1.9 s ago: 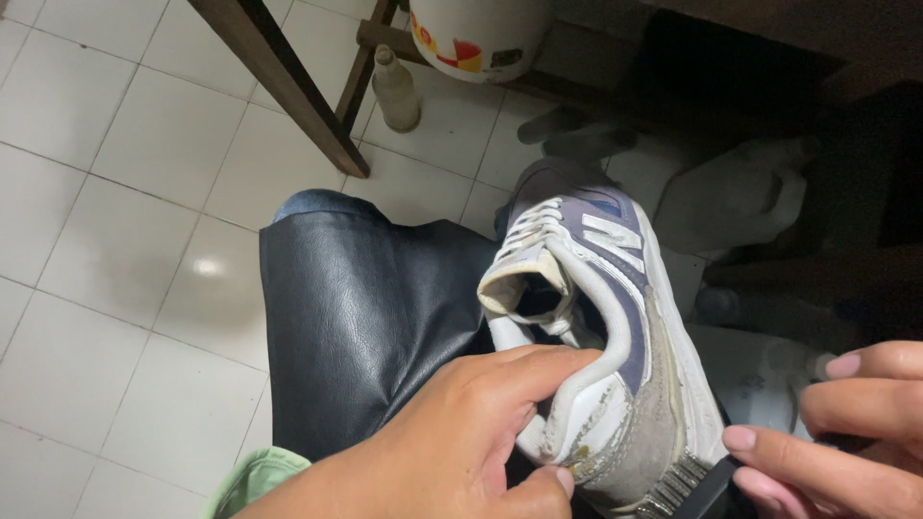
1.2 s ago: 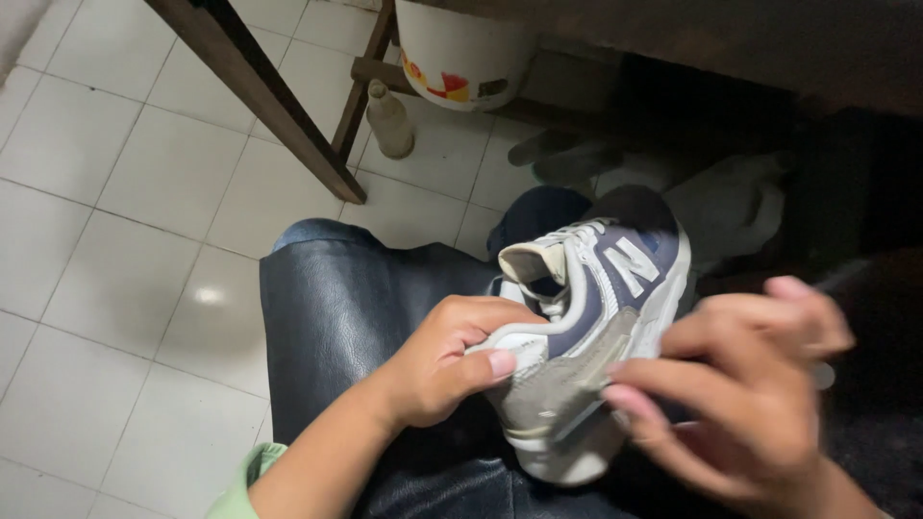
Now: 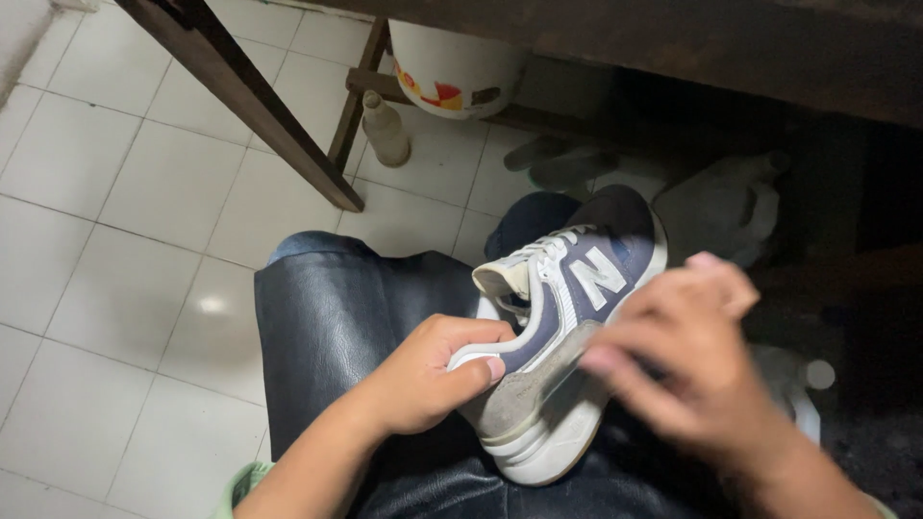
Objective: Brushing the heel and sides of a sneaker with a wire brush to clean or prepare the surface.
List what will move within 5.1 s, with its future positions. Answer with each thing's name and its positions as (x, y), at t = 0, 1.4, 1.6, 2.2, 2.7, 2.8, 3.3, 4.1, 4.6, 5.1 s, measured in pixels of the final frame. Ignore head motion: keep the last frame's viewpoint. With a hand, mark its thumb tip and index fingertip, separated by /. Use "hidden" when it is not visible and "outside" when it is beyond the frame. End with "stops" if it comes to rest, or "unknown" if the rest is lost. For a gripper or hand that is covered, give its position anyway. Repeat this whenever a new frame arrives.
black-handled wire brush: (613, 355) (640, 318) (650, 299) (648, 307) (637, 324) (613, 349) (646, 300) (636, 306) (649, 296) (624, 335)
left hand: (499, 362)/(485, 376) (490, 365)/(483, 380) (491, 368)/(480, 382) (495, 370)/(468, 378) (491, 365)/(477, 380) (491, 364)/(474, 377) (490, 362)/(473, 377) (491, 361)/(472, 374) (492, 361)/(467, 371) (492, 359)/(475, 367)
right hand: (591, 357)/(593, 348) (621, 325)/(616, 323) (629, 306)/(629, 302) (631, 312)/(631, 312) (615, 333)/(612, 326) (605, 342)/(597, 336) (620, 304)/(622, 300) (613, 311)/(615, 301) (621, 308)/(628, 297) (598, 336)/(600, 324)

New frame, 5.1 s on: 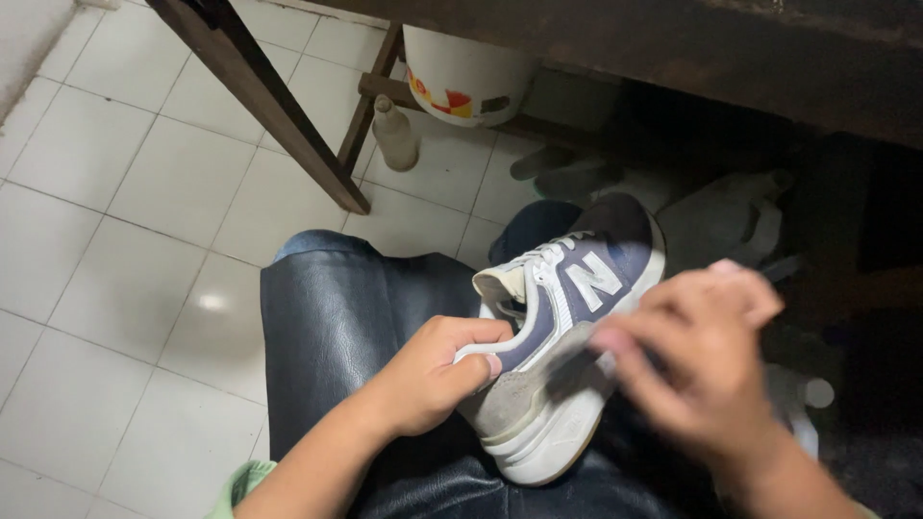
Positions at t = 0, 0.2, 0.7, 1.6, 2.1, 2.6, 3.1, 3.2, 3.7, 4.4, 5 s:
navy and grey New Balance sneaker: (567, 329) (562, 329) (566, 336) (571, 356) (561, 366) (567, 361) (543, 364) (531, 365) (520, 373) (518, 366) (511, 356)
black-handled wire brush: (623, 343) (626, 316) (656, 340) (693, 386) (682, 405) (670, 425) (656, 437) (657, 429) (679, 316) (663, 299) (637, 342)
left hand: (492, 362)/(475, 369) (504, 369)/(493, 368) (538, 402)/(485, 365) (492, 453)/(481, 414) (489, 443)/(488, 414) (473, 460)/(473, 426) (493, 454)/(490, 409) (515, 486)/(516, 402) (521, 386)/(527, 345) (503, 362)/(519, 334) (496, 342)/(518, 318)
right hand: (597, 343)/(599, 332) (605, 323)/(608, 315) (652, 322)/(640, 331) (708, 365)/(682, 359) (620, 488)/(542, 445) (705, 400)/(608, 350) (690, 432)/(590, 358) (680, 411)/(611, 338) (642, 332)/(655, 335) (626, 312)/(638, 307) (583, 347)/(593, 342)

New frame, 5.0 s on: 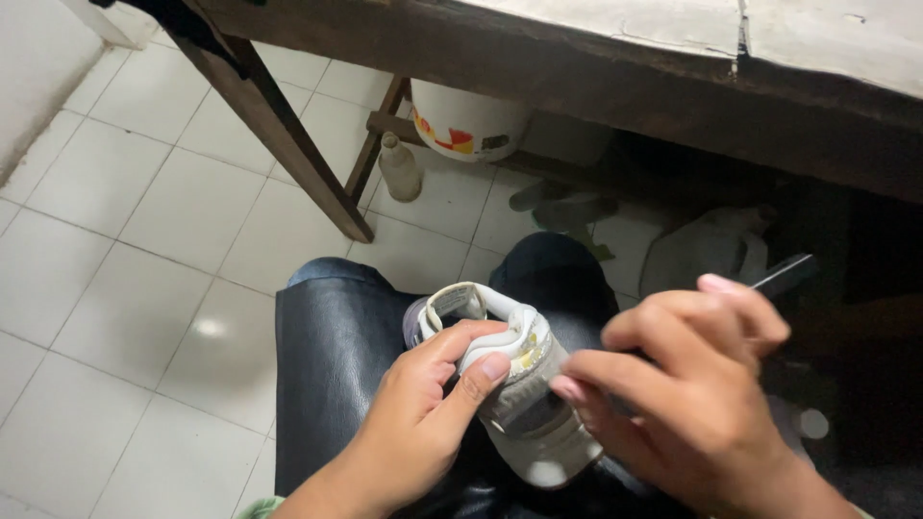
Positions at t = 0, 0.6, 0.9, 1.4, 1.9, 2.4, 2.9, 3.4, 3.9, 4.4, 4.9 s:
navy and grey New Balance sneaker: (511, 375) (505, 376) (503, 374) (498, 367) (493, 356) (492, 356) (489, 360) (487, 364) (490, 366) (510, 341) (502, 330)
black-handled wire brush: (623, 360) (660, 296) (630, 313) (638, 302) (595, 342) (628, 297) (624, 321) (593, 320) (614, 302) (657, 322) (621, 395)
left hand: (498, 360)/(517, 340) (493, 356)/(516, 338) (485, 354)/(509, 339) (476, 344)/(501, 330) (469, 327)/(497, 315) (466, 329)/(494, 315) (468, 330)/(494, 318) (459, 335)/(486, 325) (462, 337)/(488, 328) (513, 328)/(521, 317) (550, 378)/(565, 336)
right hand: (575, 365)/(584, 360) (613, 317)/(615, 312) (593, 326)/(598, 322) (604, 330)/(600, 321) (566, 348)/(560, 336) (594, 308)/(599, 306) (586, 341)/(592, 336) (574, 327)/(580, 326) (596, 300)/(603, 308) (635, 319)/(643, 322) (602, 392)/(577, 323)

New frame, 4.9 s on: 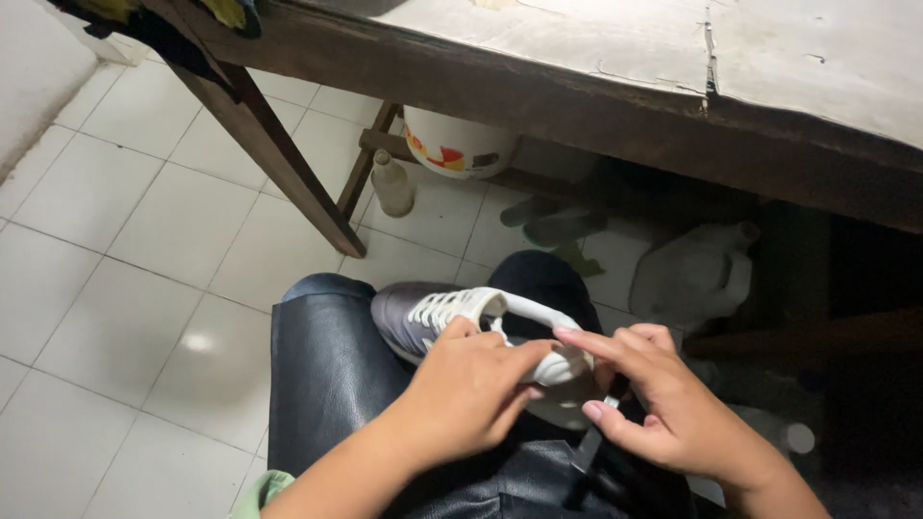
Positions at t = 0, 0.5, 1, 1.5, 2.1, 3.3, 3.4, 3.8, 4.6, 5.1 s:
navy and grey New Balance sneaker: (490, 346) (488, 406) (525, 378) (490, 393) (480, 418) (491, 433) (499, 437) (502, 440) (499, 437) (497, 434)
black-handled wire brush: (607, 411) (644, 409) (663, 404) (634, 330) (593, 376) (596, 374) (640, 328) (663, 341) (645, 353) (603, 380)
left hand: (537, 393)/(552, 351) (545, 412)/(521, 382) (542, 356)/(505, 366) (519, 334)/(505, 347) (512, 364)/(490, 369) (523, 378)/(505, 380) (529, 384)/(513, 386) (534, 392)/(520, 395) (526, 388)/(509, 390) (525, 385)/(509, 387)
right hand: (589, 408)/(563, 338) (612, 396)/(601, 378) (648, 377)/(626, 318) (599, 346)/(607, 338) (562, 390)/(570, 384) (562, 400)/(569, 388) (600, 359)/(606, 351) (623, 369)/(621, 363) (604, 372)/(603, 363) (585, 401)/(581, 385)

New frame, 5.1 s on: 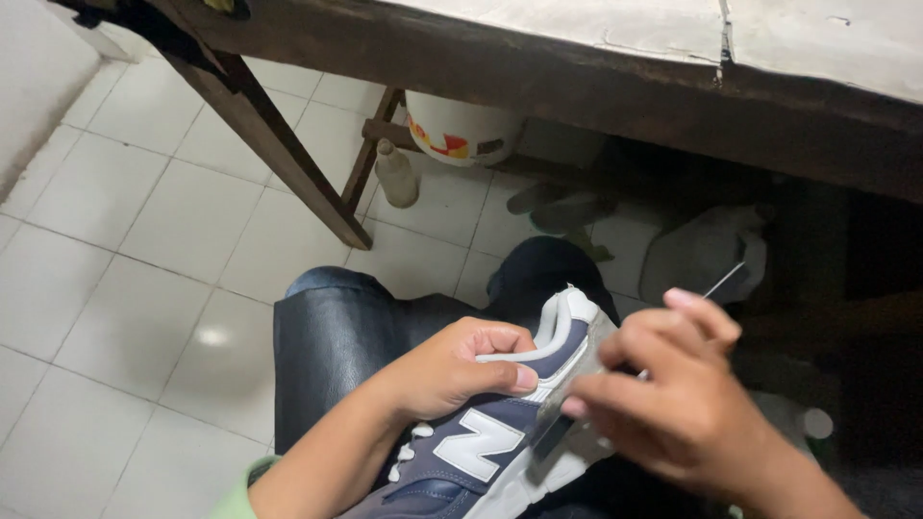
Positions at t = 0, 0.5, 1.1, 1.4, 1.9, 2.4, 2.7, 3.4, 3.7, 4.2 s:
navy and grey New Balance sneaker: (505, 430) (504, 424) (501, 423) (504, 424) (507, 427) (515, 432) (517, 434) stops
black-handled wire brush: (613, 375) (652, 328) (604, 378) (611, 373) (618, 351) (676, 317) (675, 322) (670, 327) (654, 350) (674, 316)
left hand: (533, 380)/(517, 382) (530, 370)/(508, 374) (533, 372)/(513, 375) (536, 370)/(516, 372) (537, 372)/(517, 377) (538, 387)/(520, 389) (539, 389)/(520, 393) (541, 392)/(531, 395) stops
right hand: (595, 396)/(591, 380) (603, 350)/(613, 346) (572, 399)/(581, 390) (576, 393)/(580, 390) (587, 369)/(591, 362) (633, 344)/(633, 338) (646, 343)/(643, 335) (647, 338)/(645, 335) (640, 352)/(637, 352) (652, 320)/(648, 320)

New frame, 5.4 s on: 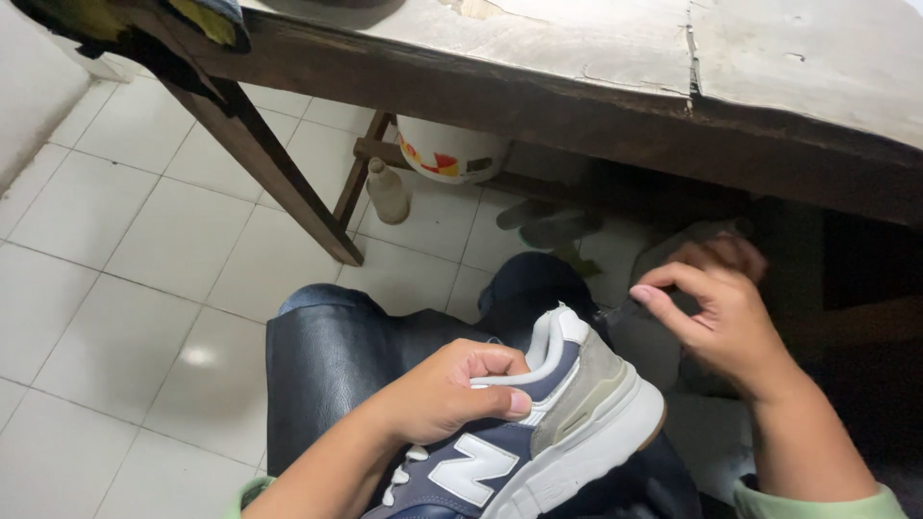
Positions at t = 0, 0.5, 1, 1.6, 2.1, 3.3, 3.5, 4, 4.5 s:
navy and grey New Balance sneaker: (513, 444) (511, 445) (501, 441) (497, 438) (500, 436) (511, 442) (511, 440) (512, 418) (523, 428)
black-handled wire brush: (663, 293) (647, 326) (611, 364) (626, 356) (619, 347) (669, 307) (634, 353) (680, 334) (662, 351)
left hand: (526, 406)/(512, 411) (527, 404)/(513, 407) (523, 391)/(504, 396) (520, 383)/(499, 388) (524, 385)/(503, 389) (523, 402)/(510, 408) (524, 400)/(509, 405) (478, 425)/(458, 415) (531, 416)/(482, 405)
right hand: (639, 301)/(638, 302) (628, 328)/(627, 329) (579, 382)/(588, 369) (572, 384)/(590, 380) (576, 374)/(595, 371) (642, 319)/(643, 318) (626, 348)/(625, 345) (676, 326)/(639, 325) (666, 356)/(614, 354)

